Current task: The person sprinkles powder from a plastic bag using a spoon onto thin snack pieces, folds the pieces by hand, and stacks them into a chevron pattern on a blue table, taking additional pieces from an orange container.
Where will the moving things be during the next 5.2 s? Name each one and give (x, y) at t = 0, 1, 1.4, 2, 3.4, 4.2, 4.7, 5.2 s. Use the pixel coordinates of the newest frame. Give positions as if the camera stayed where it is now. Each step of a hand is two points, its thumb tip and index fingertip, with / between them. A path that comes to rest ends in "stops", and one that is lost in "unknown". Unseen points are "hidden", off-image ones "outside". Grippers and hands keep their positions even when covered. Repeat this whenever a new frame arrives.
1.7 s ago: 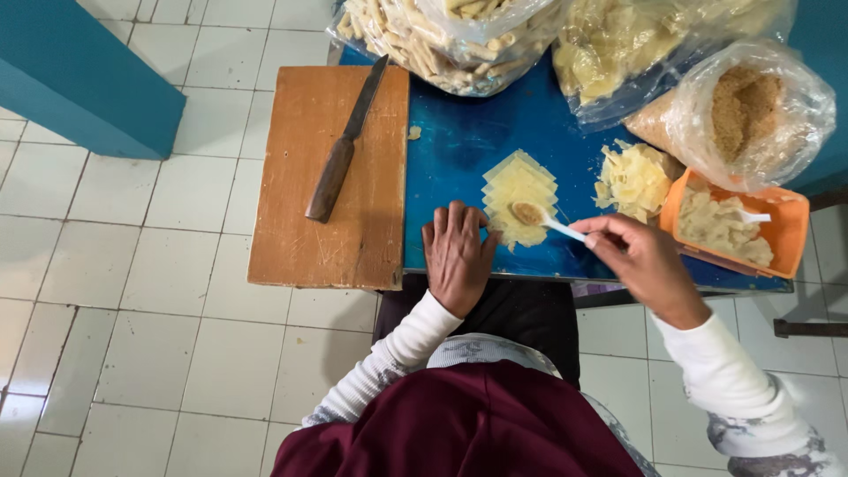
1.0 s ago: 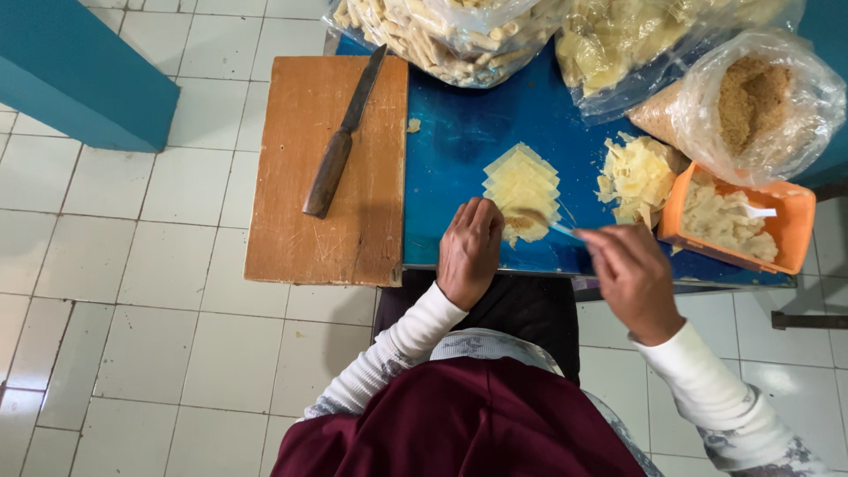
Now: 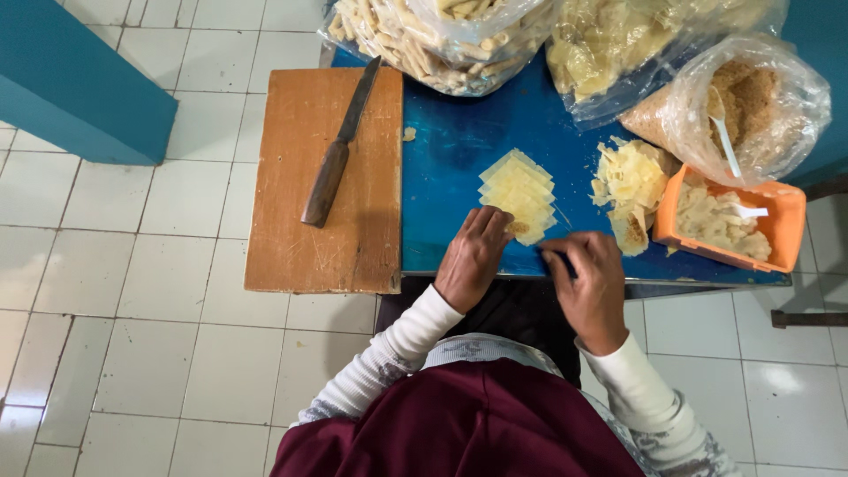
thin yellow pastry wrapper: (519, 216) (517, 227) (519, 216) (519, 214) (517, 205) (523, 193) (541, 183) (522, 226)
left hand: (511, 237)/(509, 217) (515, 251)/(514, 224) (504, 224)/(506, 218) (514, 221)/(508, 222) (498, 212)/(505, 196) (520, 267)/(518, 230) (510, 246)/(501, 222) (524, 232)/(523, 219)
right hand: (544, 253)/(544, 242) (523, 245)/(527, 224) (531, 219)/(532, 216) (520, 230)/(523, 220) (526, 216)/(531, 208) (535, 197)/(524, 159) (546, 188)/(555, 145) (537, 231)/(536, 222)

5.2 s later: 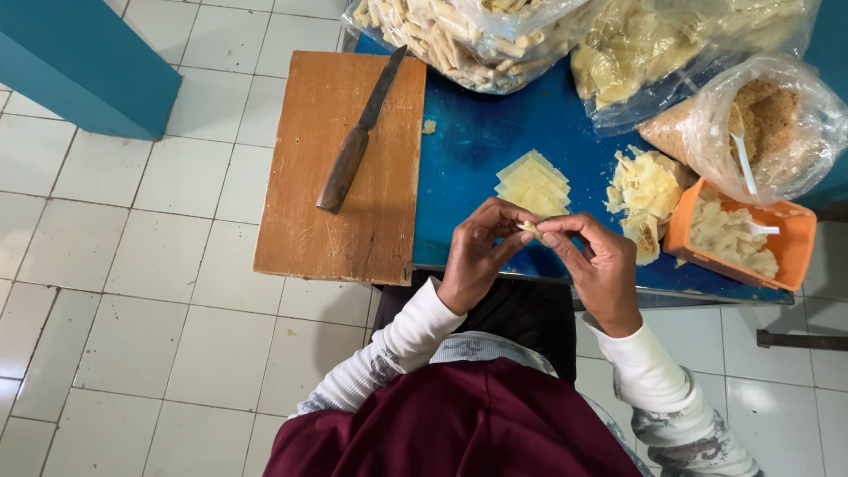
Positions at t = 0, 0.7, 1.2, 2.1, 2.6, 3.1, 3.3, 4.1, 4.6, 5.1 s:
torn yellowish pastry wrapper: (643, 238) (643, 238) (643, 238) (643, 238) (633, 249) (596, 253) (594, 261) (599, 263) (594, 263) (593, 258)
left hand: (532, 234)/(532, 221) (509, 232)/(506, 216) (515, 232)/(500, 216) (542, 246)/(537, 232) (600, 272)/(620, 254) (555, 264)/(577, 250) (558, 265)/(566, 254) (572, 288)/(579, 272) (565, 271)/(569, 265) (568, 275)/(572, 259)
right hand: (546, 233)/(545, 225) (546, 226)/(541, 218) (639, 36)/(633, 21) (651, 235)/(659, 241) (650, 256)/(656, 261) (595, 276)/(608, 252) (591, 278)/(599, 263) (588, 279)/(595, 273) (583, 281)/(585, 270) (579, 276)/(586, 266)

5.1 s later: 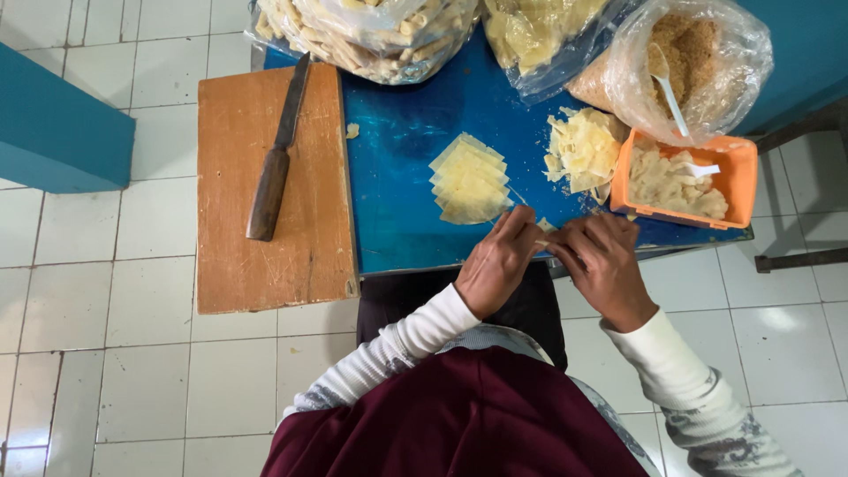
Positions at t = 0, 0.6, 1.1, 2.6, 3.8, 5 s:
torn yellowish pastry wrapper: (545, 233) (587, 198) (581, 192) (711, 60) hidden (635, 244)
left hand: (538, 249)/(538, 233) (461, 216)/(462, 213) (514, 231)/(507, 222) (449, 241)/(445, 238) (441, 240)/(438, 234) (503, 262)/(532, 274)
right hand: (550, 248)/(555, 237) (600, 215)/(592, 203) (592, 201)/(594, 195) (713, 69)/(730, 47) (630, 237)/(622, 216) (511, 298)/(505, 291)

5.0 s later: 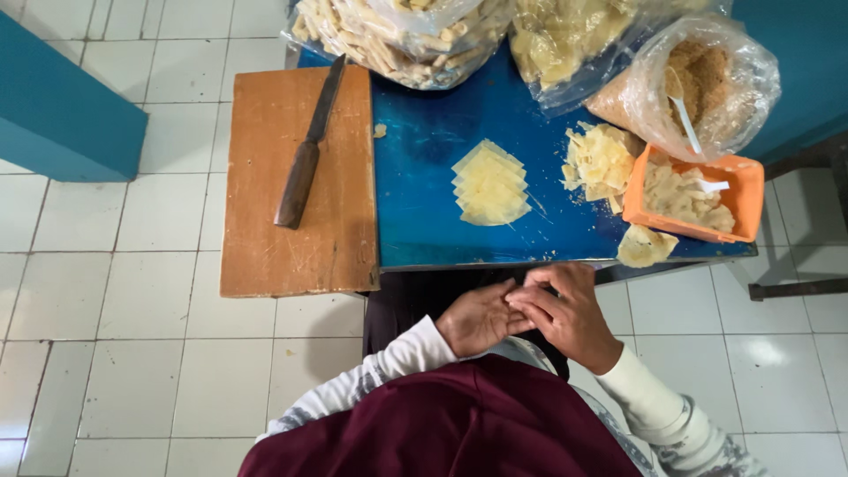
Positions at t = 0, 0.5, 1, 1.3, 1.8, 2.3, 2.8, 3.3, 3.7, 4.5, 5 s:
white plastic powder spoon: (682, 110) (678, 108) (673, 107) (670, 103) (693, 100) (691, 120) (621, 143) (516, 204) (513, 206) (709, 96) (690, 116)
left hand: (510, 270)/(537, 283) outside/(696, 21) (630, 144)/(662, 123) (550, 265)/(607, 238) (545, 310)/(555, 268) (470, 285)/(472, 257) (454, 316)/(462, 318) (482, 236)/(459, 230) (475, 216)/(464, 217) (477, 213)/(473, 215) (487, 220)/(480, 206)
right hand: (517, 305)/(511, 297) (683, 127)/(678, 44) (685, 106)/(697, 97) (676, 119)/(685, 117) (712, 117)/(711, 123) (714, 132)/(708, 123) (648, 164)/(634, 153) (544, 206)/(541, 201) (553, 211)/(542, 202) (728, 133)/(718, 127) (531, 215)/(535, 202)

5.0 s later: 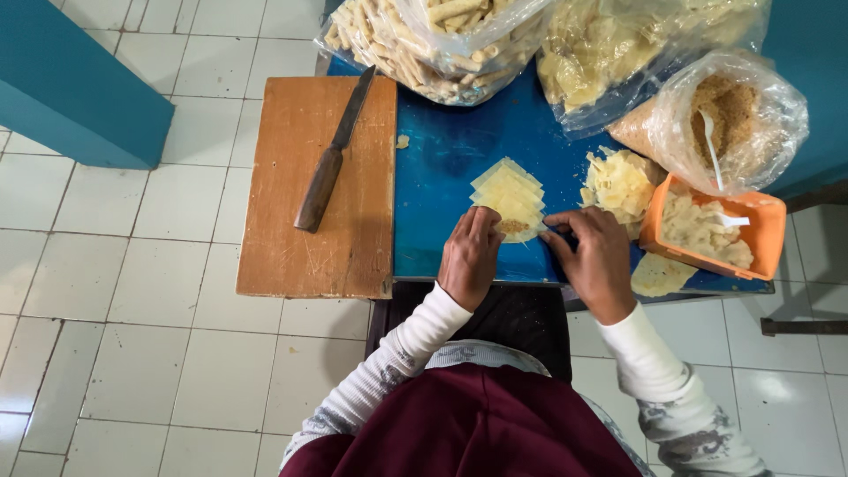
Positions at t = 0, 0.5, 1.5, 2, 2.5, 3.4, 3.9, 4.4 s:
thin yellow pastry wrapper: (511, 216) (514, 220) (514, 211) (512, 213) (513, 211) (507, 192) (532, 174) hidden
left hand: (500, 235)/(494, 221) (499, 230)/(502, 214) (498, 216)/(503, 215) (506, 215)/(503, 215) (498, 208)/(499, 210) (513, 257)/(510, 228) (528, 266)/(524, 229) (530, 271)/(529, 230)
right hand: (544, 233)/(549, 221) (541, 227)/(541, 220) (524, 221)/(522, 212) (518, 227)/(520, 218) (516, 221)/(519, 210) (547, 194)/(506, 161) (542, 176)/(536, 136) (708, 12)/(664, 22)

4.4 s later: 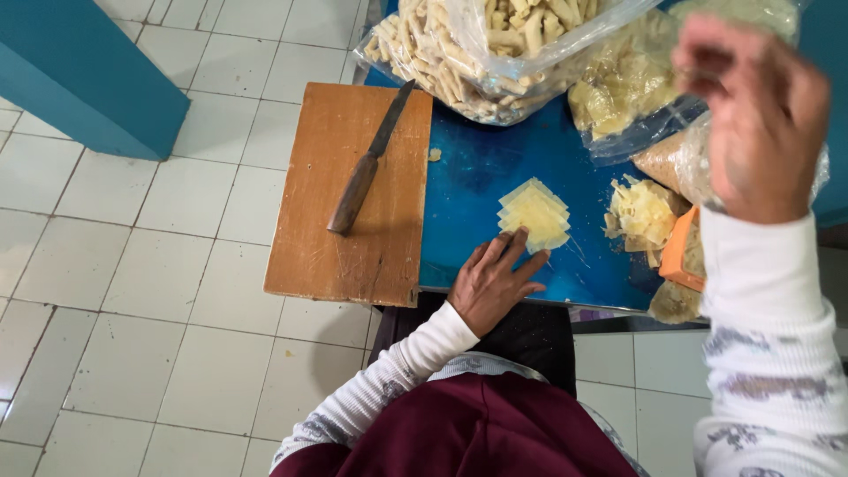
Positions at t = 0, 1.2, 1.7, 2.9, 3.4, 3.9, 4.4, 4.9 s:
white plastic powder spoon: hidden (722, 180) (743, 182) (542, 236) (609, 214) (732, 184) stops
left hand: (542, 290)/(545, 250) (529, 290)/(533, 251) (517, 266)/(515, 242) (509, 236)/(501, 232) (518, 246)/(513, 223) (522, 250)/(519, 224) stops
right hand: (746, 57)/(701, 63) (734, 198)/(731, 201) (758, 210)/(755, 201) (590, 247)/(581, 240) (646, 233)/(650, 235) (648, 208)/(648, 204) (561, 235)/(567, 232) (545, 247)/(541, 233)

